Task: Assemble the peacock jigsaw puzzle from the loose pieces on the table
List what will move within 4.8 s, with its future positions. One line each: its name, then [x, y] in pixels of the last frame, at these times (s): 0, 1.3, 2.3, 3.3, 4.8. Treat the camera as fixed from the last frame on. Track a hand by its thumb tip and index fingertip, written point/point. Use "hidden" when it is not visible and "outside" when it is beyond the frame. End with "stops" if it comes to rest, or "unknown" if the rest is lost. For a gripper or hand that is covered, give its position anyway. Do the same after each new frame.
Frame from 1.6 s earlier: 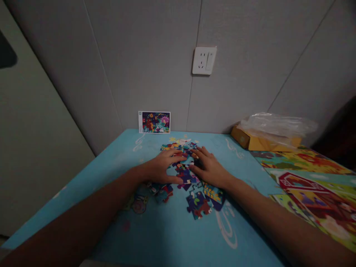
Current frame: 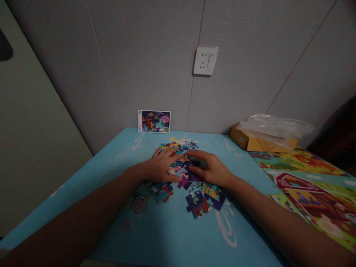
pile of loose puzzle pieces: [182, 165] [182, 157] [181, 156] [187, 155] [181, 155]
left hand: [179, 180]/[183, 156] [167, 152]/[173, 144] [160, 198]/[161, 178] [175, 154]/[174, 147] [178, 198]/[184, 176]
right hand: [189, 168]/[184, 154] [184, 189]/[177, 176] [182, 185]/[180, 167] [176, 189]/[168, 182] [209, 207]/[189, 169]

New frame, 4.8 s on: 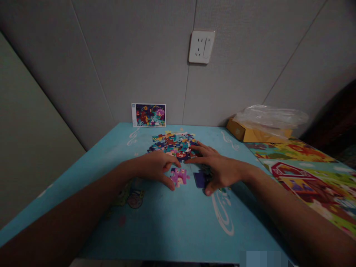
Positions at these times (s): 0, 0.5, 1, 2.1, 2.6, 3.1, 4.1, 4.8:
pink feather-pattern puzzle piece: [179, 177] [181, 182] [180, 185] stops
plain dark purple puzzle piece: [201, 179] [194, 161] [192, 159] [190, 151] [181, 152] [182, 148] [162, 141] hidden
yellow leaf puzzle piece: hidden [224, 186] [208, 176] stops
left hand: [174, 191]/[181, 169] [178, 194]/[177, 179] [177, 165]/[173, 160] [175, 161]/[179, 152] [180, 160]/[182, 145] [181, 158]/[183, 140] [162, 147]/[153, 139] [156, 136]/[154, 136]
right hand: [206, 198]/[186, 162] [210, 187]/[190, 152] [198, 173]/[190, 152] [194, 152]/[192, 154] [190, 156]/[187, 158] [190, 152]/[189, 148] [197, 149]/[193, 149] [192, 149]/[189, 150]

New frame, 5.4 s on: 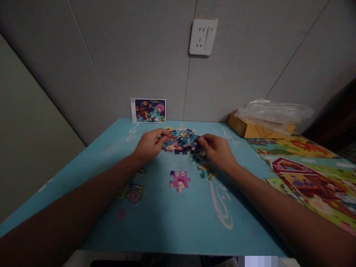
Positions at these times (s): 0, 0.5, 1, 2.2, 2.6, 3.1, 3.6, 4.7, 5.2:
left hand: [168, 138]/[170, 138] [156, 138]/[153, 139] [161, 145]/[153, 142] [156, 137]/[158, 136] [161, 144]/[153, 142] [161, 137]/[158, 134] [177, 141]/[178, 137] [159, 138]/[155, 134] [158, 137]/[156, 141]
right hand: [198, 139]/[198, 148] [200, 144]/[201, 138] [201, 143]/[197, 140] [202, 144]/[203, 143] [202, 142]/[200, 143] [193, 145]/[192, 146] [195, 139]/[197, 149] [200, 139]/[200, 139] [198, 141]/[197, 141]

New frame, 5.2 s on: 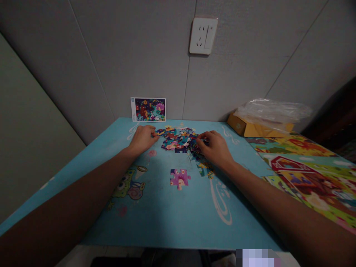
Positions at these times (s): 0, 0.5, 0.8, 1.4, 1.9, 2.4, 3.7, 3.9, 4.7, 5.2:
peach and teal bird puzzle piece: hidden hidden hidden hidden [169, 145] [185, 145] [183, 189] [181, 191] [180, 198] [179, 198]
orange puzzle piece: [160, 133] [165, 130] [168, 129] hidden hidden hidden hidden hidden hidden hidden
left hand: [158, 136]/[156, 139] [159, 132]/[157, 131] [163, 126]/[164, 127] [174, 148]/[175, 131] [172, 142]/[172, 143] [184, 151]/[183, 150] [179, 165]/[180, 162] [179, 173]/[181, 172] [179, 184]/[180, 174] [180, 188]/[179, 174]
right hand: [198, 139]/[197, 140] [197, 139]/[197, 141] [190, 140]/[186, 139] [201, 136]/[202, 142] [194, 139]/[197, 149] [183, 144]/[185, 156] [185, 181]/[193, 185] [188, 182]/[196, 186] [186, 181]/[201, 184] [186, 187]/[200, 186]

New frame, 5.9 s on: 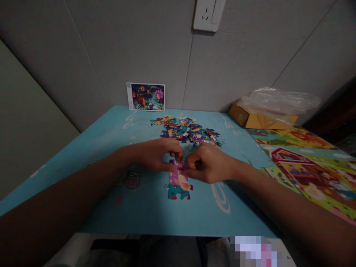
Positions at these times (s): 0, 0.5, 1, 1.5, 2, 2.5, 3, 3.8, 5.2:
left hand: [177, 171]/[178, 164] [178, 179]/[177, 164] [177, 178]/[176, 163] [177, 177]/[176, 164] [172, 142]/[166, 131] [171, 140]/[165, 132] [162, 127]/[151, 125] [174, 142]/[172, 130] [156, 130]/[155, 130]
right hand: [186, 172]/[201, 173] [186, 173]/[197, 174] [186, 174]/[196, 174] [184, 172]/[196, 173] [193, 140]/[193, 131] [194, 139]/[193, 131] stops

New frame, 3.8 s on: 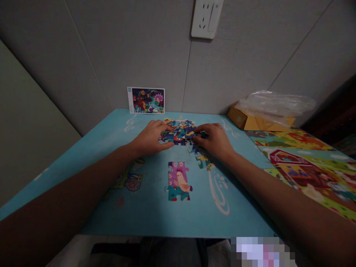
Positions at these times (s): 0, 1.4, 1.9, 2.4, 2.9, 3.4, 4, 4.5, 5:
teal and pink puzzle piece: hidden hidden [195, 134] [177, 145] [158, 136] hidden hidden hidden hidden
left hand: [174, 144]/[172, 133] [156, 132]/[155, 133] [165, 134]/[167, 129] [175, 143]/[182, 135] [158, 133]/[157, 127] [170, 137]/[173, 131] [172, 141]/[174, 135] [173, 143]/[175, 135] [178, 145]/[184, 145]
right hand: [194, 137]/[194, 133] [194, 139]/[192, 131] [197, 135]/[200, 130] [184, 141]/[182, 143] [195, 140]/[197, 130] [199, 134]/[198, 128] [194, 142]/[195, 132] [196, 143]/[196, 132] [179, 153]/[180, 130]

